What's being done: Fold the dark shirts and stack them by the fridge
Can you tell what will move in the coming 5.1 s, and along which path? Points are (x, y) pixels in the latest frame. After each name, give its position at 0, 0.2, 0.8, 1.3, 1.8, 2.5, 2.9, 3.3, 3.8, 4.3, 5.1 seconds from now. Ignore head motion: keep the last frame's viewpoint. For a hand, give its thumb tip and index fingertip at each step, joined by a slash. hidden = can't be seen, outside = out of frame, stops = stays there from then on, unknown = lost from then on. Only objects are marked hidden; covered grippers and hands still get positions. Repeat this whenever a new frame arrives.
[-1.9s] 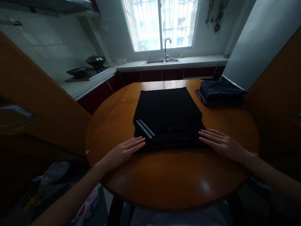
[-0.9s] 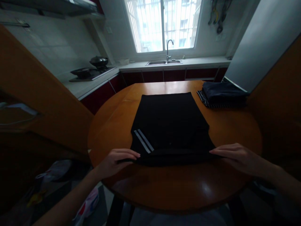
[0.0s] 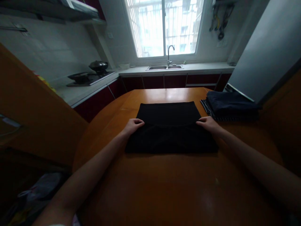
black shirt with grey sleeve stripes: (170, 127) (169, 125) (169, 126) (169, 126) (169, 126) (170, 149) (170, 149) (171, 149) stops
left hand: (146, 124)/(144, 124) (145, 121)/(144, 121) (154, 122)/(155, 116) (151, 127)/(151, 120) (136, 148)/(142, 138) (121, 173)/(131, 163) (139, 138)/(138, 140) (138, 142)/(136, 143) (138, 140)/(136, 141) (162, 159)/(169, 144) (138, 140)/(135, 141)
right hand: (196, 123)/(197, 125) (196, 120)/(196, 122) (185, 118)/(186, 113) (183, 125)/(186, 118) (202, 146)/(195, 135) (219, 168)/(208, 163) (196, 133)/(198, 135) (200, 138)/(203, 139) (200, 136)/(203, 137) (176, 157)/(168, 142) (198, 136)/(200, 137)

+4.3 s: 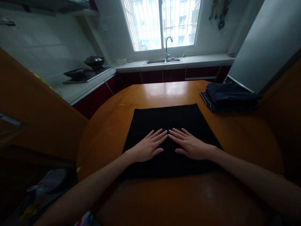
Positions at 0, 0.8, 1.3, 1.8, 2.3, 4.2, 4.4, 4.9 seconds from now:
left hand: (163, 150)/(170, 136) (139, 134)/(136, 135) (138, 131)/(135, 133) (152, 139)/(156, 128) (149, 148)/(152, 133) (137, 111)/(136, 110) (137, 111)/(137, 109) (132, 114)/(135, 112)
right hand: (177, 147)/(168, 134) (197, 127)/(200, 129) (200, 125)/(202, 127) (189, 130)/(185, 123) (192, 140)/(191, 127) (193, 105)/(194, 105) (192, 105)/(193, 105) (199, 108)/(199, 109)

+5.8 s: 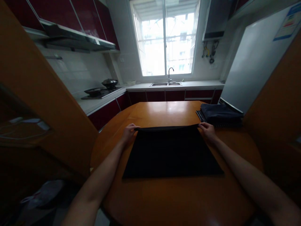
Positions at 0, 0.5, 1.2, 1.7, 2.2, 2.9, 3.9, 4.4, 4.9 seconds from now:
black shirt with grey sleeve stripes: (170, 150) (171, 155) (173, 157) stops
left hand: (138, 129)/(140, 128) (131, 142)/(133, 140) (124, 168)/(128, 166) (123, 171)/(127, 170) (122, 174)/(125, 173) (168, 157)/(170, 144) (142, 146)/(139, 139) (169, 155)/(168, 144) (153, 168)/(149, 153)
right hand: (198, 125)/(198, 125) (211, 136)/(210, 136) (224, 163)/(222, 162) (225, 168)/(222, 168) (225, 172)/(223, 171) (176, 149)/(177, 139) (192, 144)/(196, 137) (171, 154)/(171, 143) (202, 150)/(203, 142)

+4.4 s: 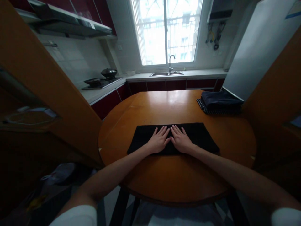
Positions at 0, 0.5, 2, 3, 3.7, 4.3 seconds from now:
black shirt with grey sleeve stripes: (172, 139) (172, 139) (172, 139) (169, 139) (170, 138) (160, 141)
left hand: (169, 137)/(169, 128) (154, 147)/(151, 136) (172, 137)/(174, 127) (173, 136)/(173, 127) (174, 136)/(174, 127) (164, 120)/(163, 118)
right hand: (171, 136)/(171, 127) (199, 133)/(201, 126) (174, 131)/(174, 123) (198, 124)/(199, 122) (196, 125)/(195, 123) (159, 122)/(162, 121)

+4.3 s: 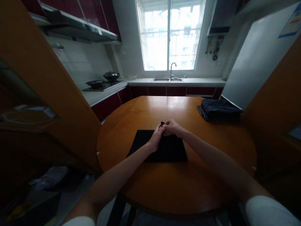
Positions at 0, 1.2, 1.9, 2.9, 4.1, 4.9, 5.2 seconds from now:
black shirt with grey sleeve stripes: (162, 147) (153, 145) stops
left hand: (165, 126)/(165, 123) (144, 138)/(144, 129) (137, 149)/(139, 134) (134, 141)/(132, 145) (143, 142)/(147, 142) (155, 139)/(157, 131) (149, 134)/(149, 129)
right hand: (161, 127)/(163, 126) (159, 128)/(161, 130) (156, 129)/(159, 131) (157, 129)/(159, 131) (156, 129)/(159, 131) (157, 135)/(158, 129) (171, 127)/(171, 125)

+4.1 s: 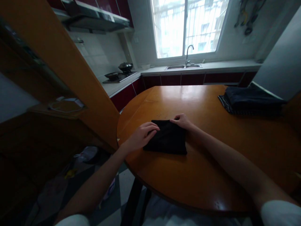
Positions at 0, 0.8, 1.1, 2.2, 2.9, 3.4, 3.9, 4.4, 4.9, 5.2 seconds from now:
left hand: (158, 133)/(162, 133) (169, 130)/(171, 122) (163, 125)/(163, 120) (154, 126)/(153, 123) (152, 130)/(150, 133) (151, 136)/(148, 141) (151, 129)/(155, 126) (162, 130)/(164, 122) (162, 129)/(164, 122) (178, 145)/(182, 135)
right hand: (171, 120)/(173, 122) (172, 126)/(172, 120) (186, 119)/(186, 117) (153, 152)/(153, 138) (139, 179)/(136, 162) (149, 157)/(149, 142) (148, 160)/(151, 143) (161, 139)/(159, 132) (186, 116)/(184, 117) (182, 117)/(181, 122)

